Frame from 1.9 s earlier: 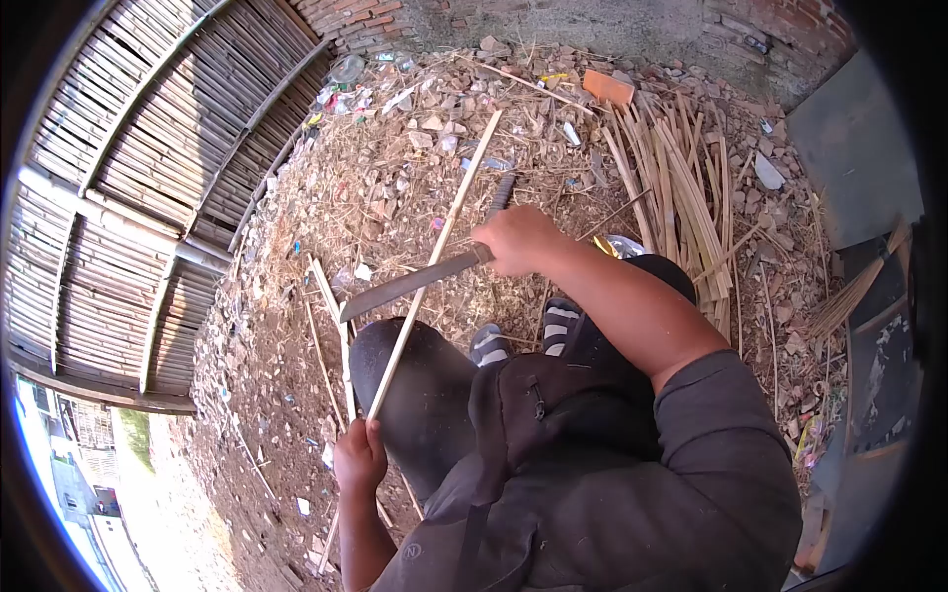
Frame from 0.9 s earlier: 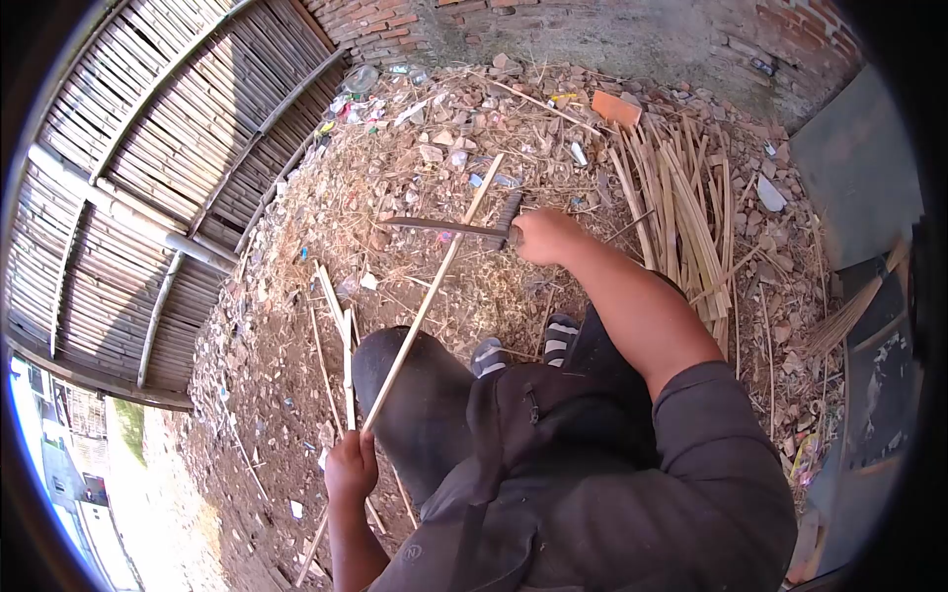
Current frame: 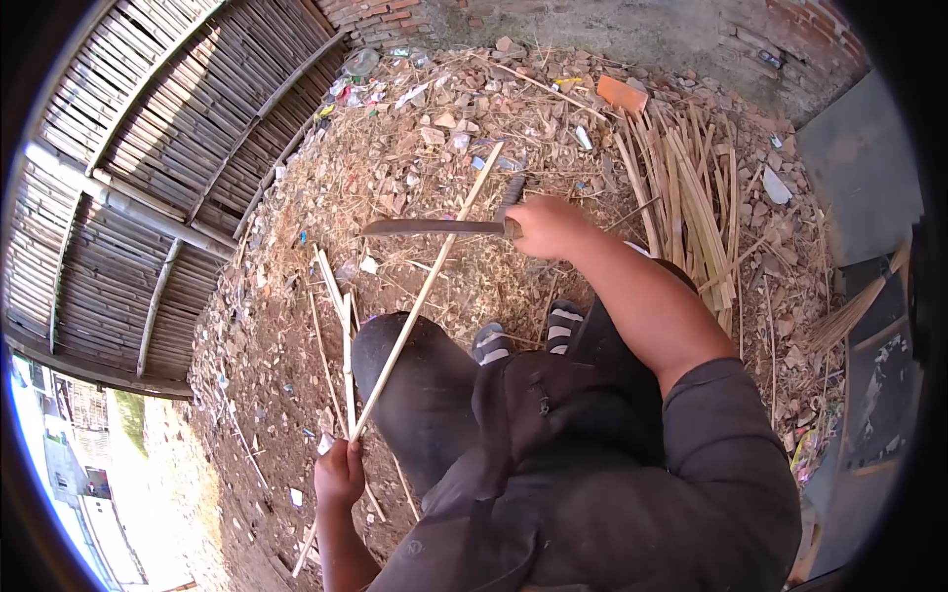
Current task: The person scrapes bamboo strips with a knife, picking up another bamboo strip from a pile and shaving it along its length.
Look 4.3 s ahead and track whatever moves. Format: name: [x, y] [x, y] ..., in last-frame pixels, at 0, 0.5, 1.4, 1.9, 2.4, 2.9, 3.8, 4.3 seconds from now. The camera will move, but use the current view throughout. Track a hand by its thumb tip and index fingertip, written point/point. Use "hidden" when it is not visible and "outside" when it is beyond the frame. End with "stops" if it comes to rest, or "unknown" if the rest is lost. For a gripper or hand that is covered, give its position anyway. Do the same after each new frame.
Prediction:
long dark knife: [444, 226] [440, 269] [456, 200] [443, 243] [458, 196] [473, 202] [471, 194] [452, 245]
long pale bamboo strip: [403, 334] [402, 339] [397, 345] [397, 342] [398, 341] [402, 356] [402, 352] [407, 342]
left hand: [352, 444]/[349, 458] [351, 453]/[347, 467] [345, 458]/[341, 475] [353, 447]/[352, 466] [348, 453]/[346, 470] [346, 458]/[342, 476] [343, 454]/[338, 472] [352, 455]/[348, 470]
right hand: [523, 239]/[518, 227] [518, 251]/[510, 242] [535, 221]/[533, 210] [522, 240]/[517, 229] [531, 225]/[529, 215] [547, 220]/[544, 209] [541, 220]/[541, 207] [531, 236]/[528, 227]

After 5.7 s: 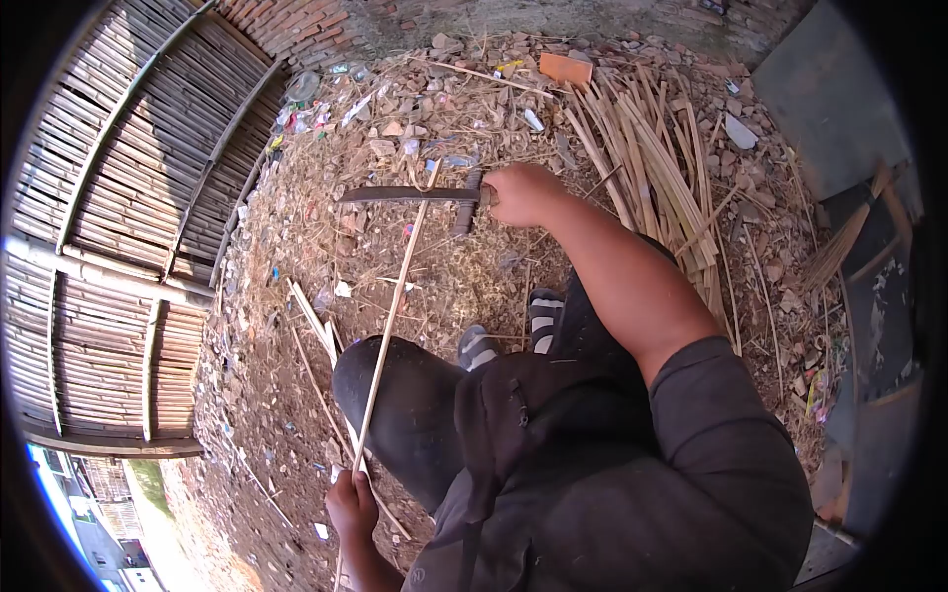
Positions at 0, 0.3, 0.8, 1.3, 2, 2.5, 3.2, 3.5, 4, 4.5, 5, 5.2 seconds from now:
long dark knife: [419, 194] [410, 231] [412, 227] [420, 200] [424, 196] [425, 189] [421, 185] [396, 265] [524, 81] [386, 242] [386, 276] [402, 235]
long pale bamboo strip: [381, 358] [380, 359] [383, 350] [382, 365] [380, 366] [378, 351] [378, 352] [373, 356] [346, 371] [386, 354] [380, 363] [384, 373]
left hand: [359, 472]/[357, 487] [357, 469]/[358, 485] [357, 466]/[359, 483] [351, 478]/[350, 491] [346, 477]/[347, 488] [350, 474]/[350, 489] [351, 474]/[350, 488] [357, 471]/[359, 487] [350, 487]/[355, 500] [364, 463]/[368, 474] [365, 456]/[367, 469] [365, 451]/[366, 466]
right hand: [500, 211]/[494, 196] [491, 227]/[485, 220] [495, 224]/[488, 217] [501, 209]/[498, 201] [501, 209]/[496, 197] [496, 201]/[504, 185] [499, 209]/[500, 194] [476, 235]/[473, 223] [526, 152]/[535, 155] [476, 240]/[473, 228] [471, 261]/[467, 251] [477, 244]/[475, 235]

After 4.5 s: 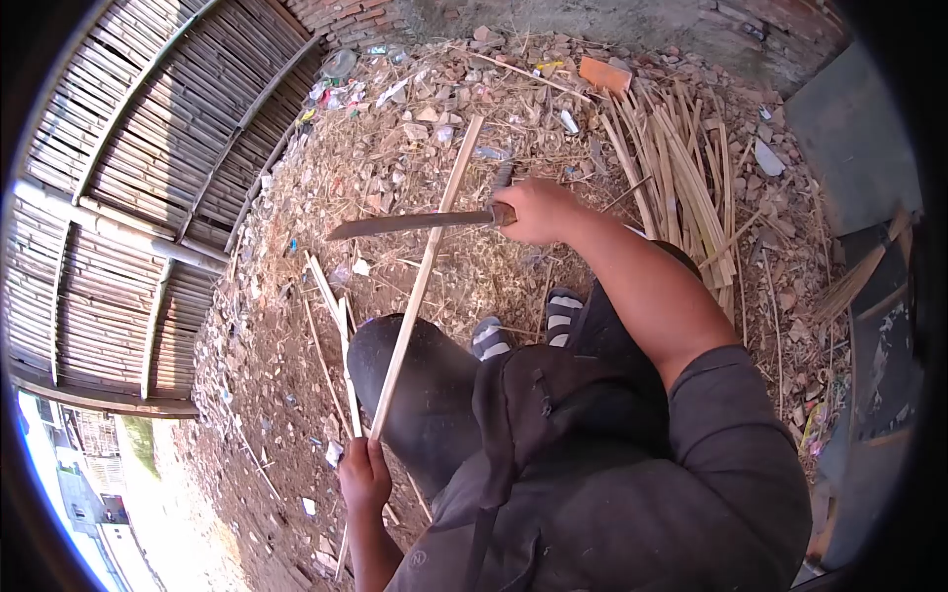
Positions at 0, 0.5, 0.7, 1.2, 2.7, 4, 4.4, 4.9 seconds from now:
long dark knife: [421, 221] [416, 255] [435, 217] [437, 200] [475, 161] [497, 135] [552, 111] [438, 203]
long pale bamboo strip: [404, 333] [398, 341] [401, 352] [402, 348] [406, 345] [401, 341] [405, 330] [412, 338]
right hand: [510, 230]/[508, 217] [502, 250]/[498, 239] [509, 234]/[507, 225] [512, 228]/[509, 219] [543, 189]/[541, 180] [552, 180]/[550, 170] [546, 156]/[553, 149] [518, 218]/[521, 207]

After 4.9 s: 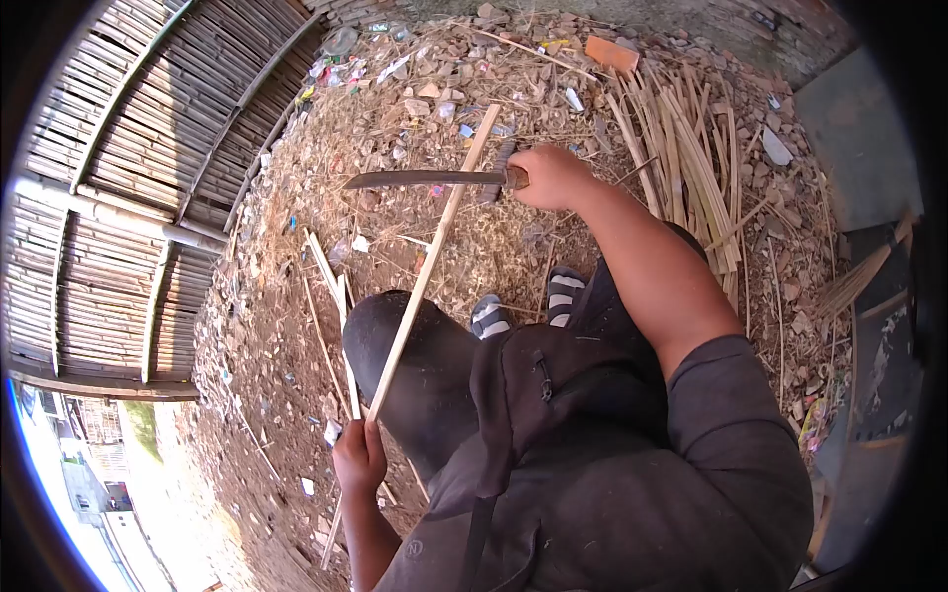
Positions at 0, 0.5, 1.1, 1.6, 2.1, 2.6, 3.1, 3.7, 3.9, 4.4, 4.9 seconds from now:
long dark knife: [437, 176] [443, 177] [441, 184] [439, 192] [434, 190] [418, 226] [430, 194] [415, 237] [439, 172] [422, 207] [407, 209]
long pale bamboo strip: [409, 315] [409, 309] [401, 313] [405, 300] [404, 297] [409, 295] [403, 310] [406, 298] [400, 311] [402, 312] [401, 296]
left hand: [371, 423]/[368, 439] [379, 416]/[369, 432] [373, 445]/[362, 445] [379, 412]/[373, 422] [378, 402]/[374, 419] [382, 395]/[377, 409] [377, 397]/[369, 412] [377, 391]/[376, 409] [369, 391]/[366, 411] [375, 394]/[370, 410] [374, 390]/[375, 402]
right hand: [520, 193]/[523, 182] [526, 194]/[526, 187] [521, 196]/[523, 187] [522, 201]/[522, 192] [513, 205]/[515, 196] [503, 226]/[497, 215] [509, 215]/[502, 205] [496, 234]/[491, 226] [511, 206]/[509, 197] [498, 228]/[493, 211] [489, 229]/[488, 209]

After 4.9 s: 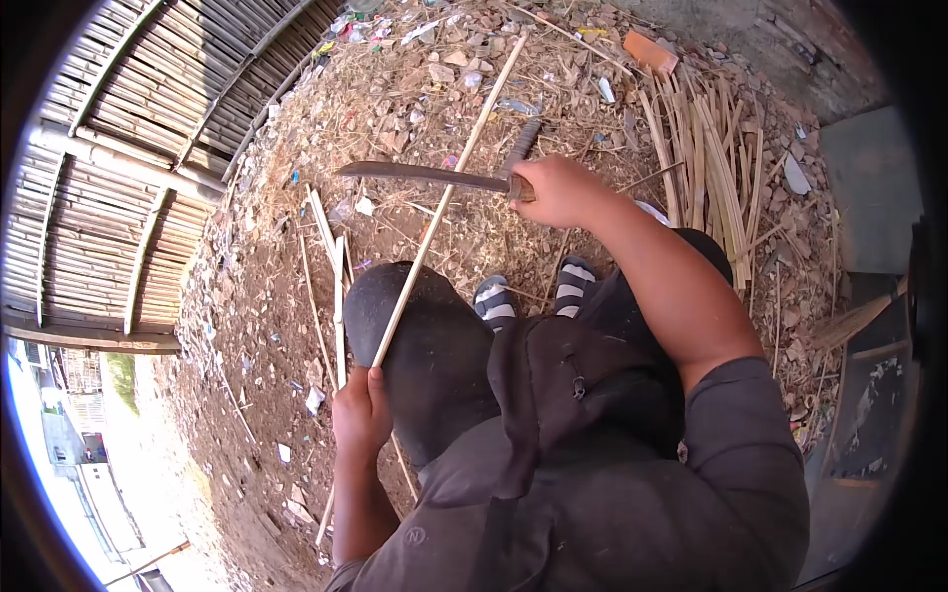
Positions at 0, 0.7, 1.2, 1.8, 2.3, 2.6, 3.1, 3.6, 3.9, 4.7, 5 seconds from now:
long dark knife: [434, 175] [431, 211] [424, 240] [458, 171] [462, 155] [498, 110] [443, 199] [441, 194] [439, 215] [460, 169] [437, 198]
long pale bamboo strip: [415, 269] [413, 290] [418, 275] [415, 285] [417, 274] [417, 276] [410, 276] [418, 273] stops
left hand: [376, 370]/[374, 382] [381, 367]/[371, 382] [382, 367]/[371, 382] [377, 362]/[365, 378] [373, 370]/[362, 387] [368, 375]/[358, 390] [372, 391]/[364, 399] [373, 398]/[364, 406] [373, 394]/[363, 401] [368, 398]/[358, 412] [366, 389]/[355, 405]
right hand: [521, 209]/[521, 188] [513, 224]/[513, 214] [514, 224]/[508, 214] [538, 199]/[540, 192] [543, 196]/[542, 183] [556, 168]/[560, 155] [534, 213]/[536, 193] [537, 206]/[536, 191] [537, 215]/[534, 199] [537, 208]/[537, 193] [538, 208]/[535, 190]

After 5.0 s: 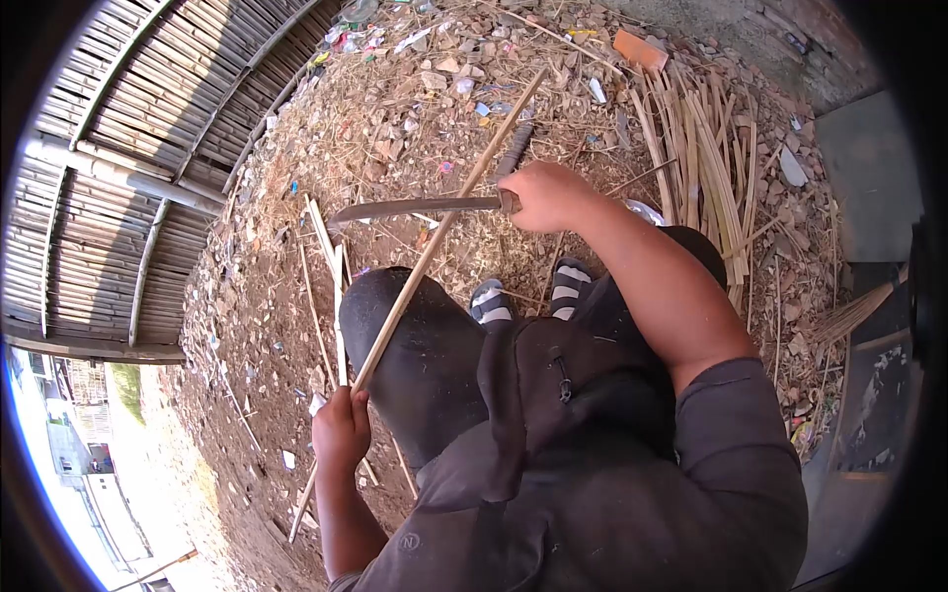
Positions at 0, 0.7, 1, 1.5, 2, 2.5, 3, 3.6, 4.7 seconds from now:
long dark knife: [425, 204] [457, 133] [472, 129] [485, 106] [463, 167] [449, 149] [440, 164] [423, 248] [423, 220]
left hand: [361, 392]/[351, 408] [356, 389]/[351, 404] [354, 391]/[346, 409] [354, 400]/[349, 422] [362, 401]/[352, 418] [376, 391]/[370, 403] [369, 386]/[366, 402] [365, 381]/[359, 401] [363, 380]/[354, 398]
right hand: [525, 211]/[522, 193] [531, 180]/[535, 168] [544, 177]/[541, 167] [545, 170]/[552, 157] [532, 199]/[539, 178] [532, 191]/[534, 179] [524, 198]/[524, 183] [512, 222]/[509, 209] [515, 221]/[519, 204]

